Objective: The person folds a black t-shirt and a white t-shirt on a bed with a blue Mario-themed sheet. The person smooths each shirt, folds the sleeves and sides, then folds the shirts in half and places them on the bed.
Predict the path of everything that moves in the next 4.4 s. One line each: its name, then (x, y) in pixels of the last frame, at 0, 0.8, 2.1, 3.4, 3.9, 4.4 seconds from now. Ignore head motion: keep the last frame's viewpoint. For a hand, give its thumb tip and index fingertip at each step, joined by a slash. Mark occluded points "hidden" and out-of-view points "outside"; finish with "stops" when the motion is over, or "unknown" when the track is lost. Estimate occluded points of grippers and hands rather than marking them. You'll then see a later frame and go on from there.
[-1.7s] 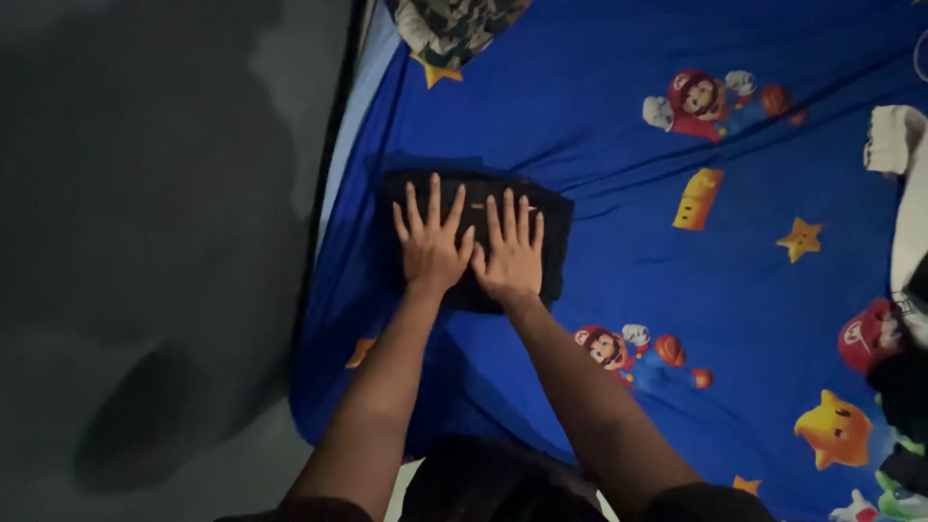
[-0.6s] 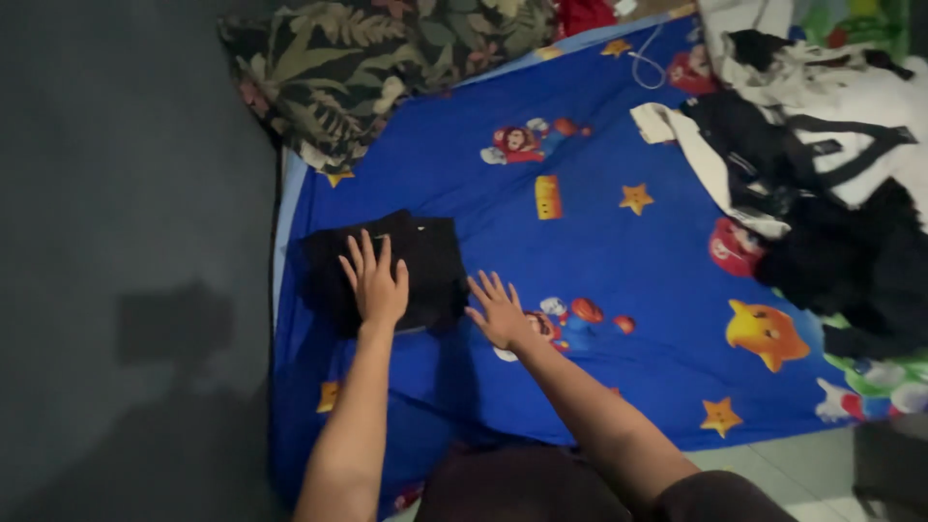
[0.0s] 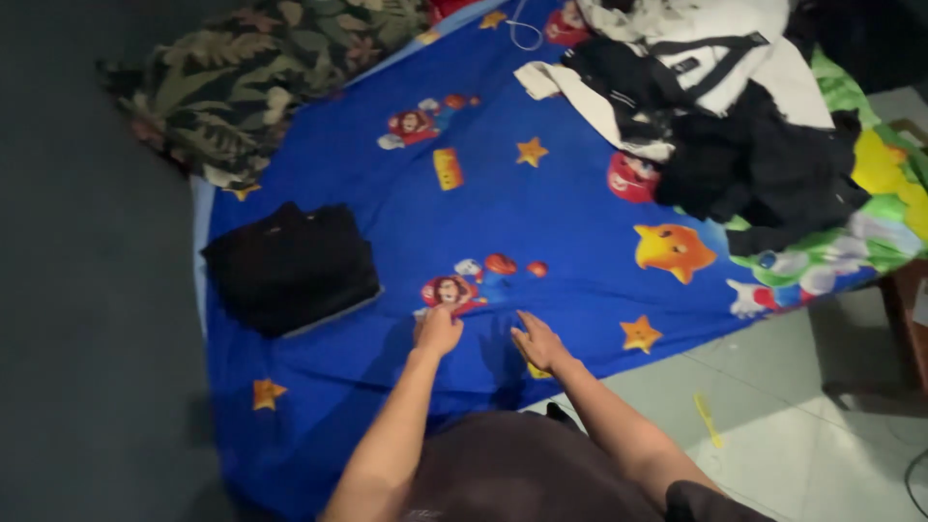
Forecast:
black long-sleeve shirt: (783, 174) (783, 174) (783, 174) (783, 174) (783, 174) (807, 167)
white top with black V-neck collar: (740, 55) (740, 55) (740, 55) (733, 47) (719, 81) (714, 59)
left hand: (458, 320)/(463, 305) (541, 344)/(548, 336) (597, 245)/(603, 242) (636, 177)/(619, 169) (641, 151)/(622, 146) (615, 84)/(578, 71)
right hand: (510, 327)/(516, 311) (594, 372)/(598, 359) (669, 271)/(664, 252) (667, 116)/(661, 94) (664, 173)/(652, 152) (728, 188)/(725, 147)

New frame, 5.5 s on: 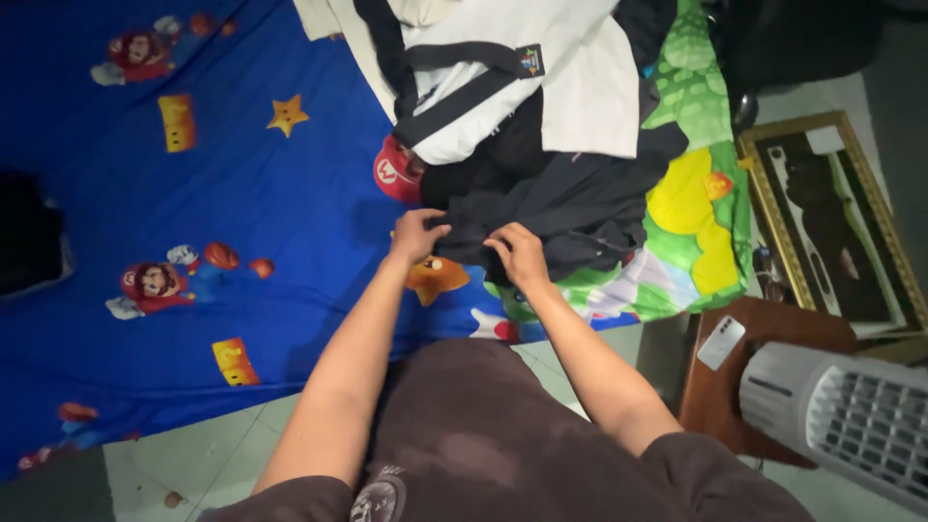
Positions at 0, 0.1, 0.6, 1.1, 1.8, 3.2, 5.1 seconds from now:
black long-sleeve shirt: (558, 215) (557, 211) (524, 216) (490, 246) (509, 244) (515, 242) outside
left hand: (448, 227)/(444, 212) (436, 230)/(434, 216) (348, 261)/(350, 250) (293, 293)/(294, 272) (429, 317)/(435, 294) (433, 307)/(433, 304) outside
right hand: (485, 239)/(487, 236) (469, 247)/(472, 246) (398, 278)/(401, 276) (473, 304)/(471, 295) (554, 308)/(555, 277) (538, 249)/(538, 251) outside

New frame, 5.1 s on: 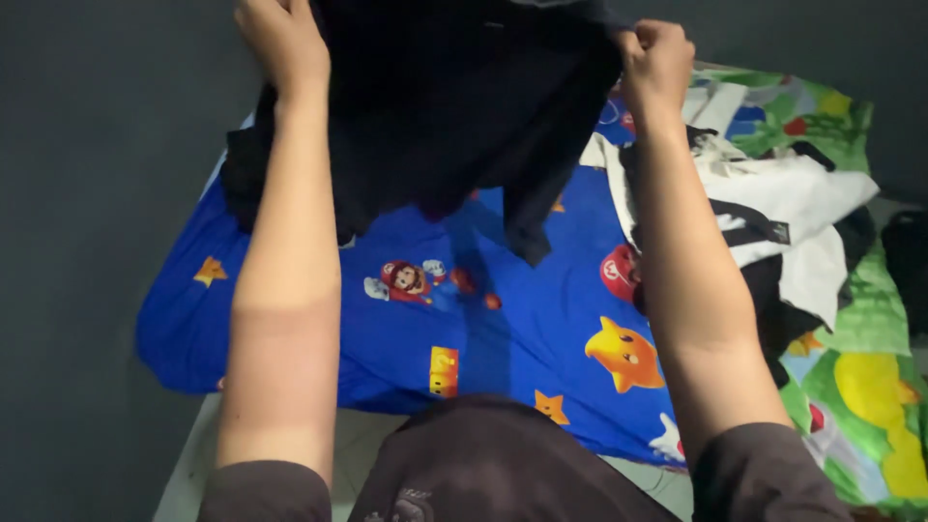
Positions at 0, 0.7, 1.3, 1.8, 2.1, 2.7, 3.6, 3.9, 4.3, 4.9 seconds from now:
black long-sleeve shirt: (442, 94) (431, 124) (465, 151) (453, 226) (459, 245) (488, 195) (460, 225) (457, 204) (461, 217) (457, 246)
left hand: outside (314, 51)/(310, 55) (339, 39)/(347, 40) unknown
right hand: (623, 35)/(639, 61) (591, 97)/(585, 83) (673, 171)/(670, 161) (664, 202)/(669, 180) (656, 203)/(655, 190) (642, 135)/(638, 124) (544, 173)/(548, 169) (517, 175)/(534, 159) (494, 208)/(510, 191) (522, 271)/(531, 250)

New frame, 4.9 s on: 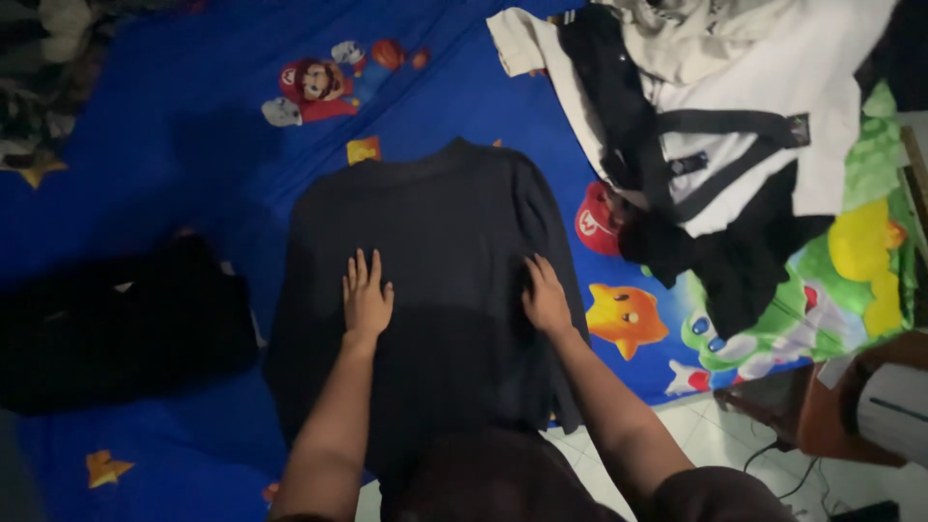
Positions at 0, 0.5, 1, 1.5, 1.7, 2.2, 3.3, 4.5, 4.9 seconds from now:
black long-sleeve shirt: (435, 297) (432, 279) (453, 294) (446, 282) (447, 257) (441, 234) (481, 253) (440, 262) (444, 270)
left hand: (389, 285)/(376, 252) (406, 370)/(407, 329) (414, 391)/(409, 352) (496, 336)/(492, 298) (529, 284)/(527, 249) (553, 216)/(554, 154) (493, 166)/(481, 170) (324, 218)/(334, 211) (439, 212)/(430, 195)
right hand: (525, 291)/(525, 257) (553, 364)/(563, 338) (577, 377)/(588, 374) (772, 296)/(781, 296) (770, 277)/(781, 276) (814, 251)/(810, 253) (529, 170)/(509, 161) (495, 207)/(507, 174) (454, 211)/(447, 192)

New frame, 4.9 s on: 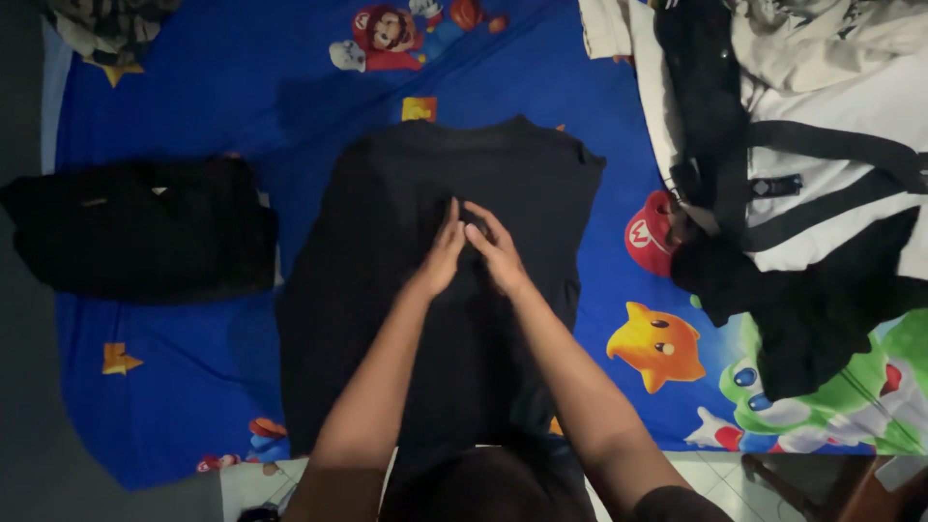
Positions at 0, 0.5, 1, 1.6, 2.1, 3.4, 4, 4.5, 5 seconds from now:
black long-sleeve shirt: (450, 283) (450, 283) (451, 287) (453, 282) (459, 288) (436, 309) (446, 307) (426, 439) (472, 335)
left hand: (457, 223)/(452, 201) (468, 253)/(464, 222) (474, 248)/(464, 200) (484, 264)/(468, 196) (484, 272)/(465, 200) (336, 367)/(290, 337) (303, 385)/(296, 370) (3, 444)/(11, 447) (47, 282)/outside
right hand: (471, 227)/(470, 203) (530, 219)/(537, 211) (500, 236)/(513, 205) (561, 210)/(566, 189) (509, 246)/(531, 214) (473, 372)/(479, 339) (501, 386)/(505, 358) (462, 352)/(457, 328) (411, 308)/(408, 284)

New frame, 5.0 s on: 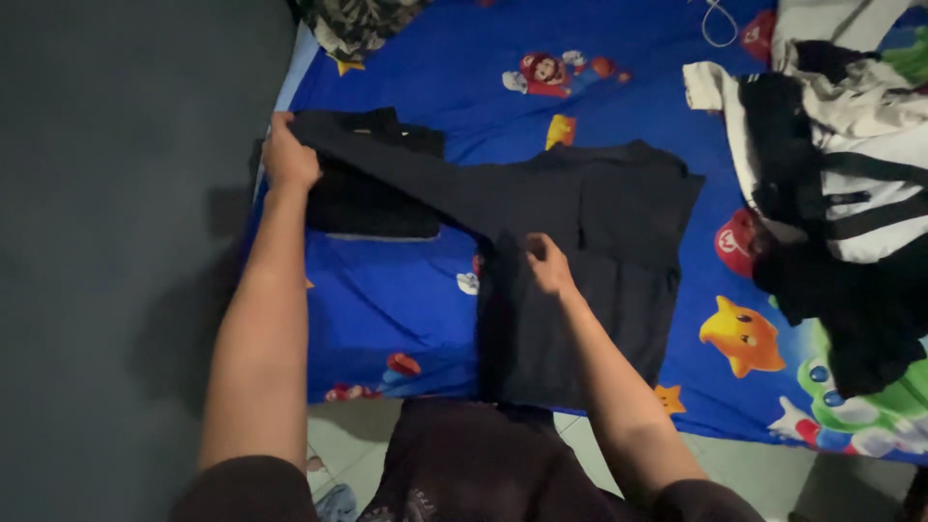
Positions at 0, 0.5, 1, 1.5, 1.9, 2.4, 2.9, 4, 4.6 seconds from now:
black long-sleeve shirt: (583, 268) (571, 242) (555, 228) (556, 216) (558, 218) (557, 229) (553, 232) (559, 225) (563, 210)
left hand: (299, 145)/(287, 109) (473, 157)/(507, 94) (481, 156)/(495, 135) (493, 163)/(486, 137) (507, 147)/(498, 145) (489, 162)/(491, 147) (490, 124)/(489, 123) (534, 179)/(543, 135) (535, 205)/(526, 155)
right hand: (525, 252)/(526, 234) (511, 142)/(504, 138) (641, 178)/(639, 185) (686, 206)/(694, 211) (707, 225)/(714, 228) (699, 216)/(708, 220) (686, 255)/(693, 259) (701, 243)/(698, 248) (545, 167)/(550, 162)

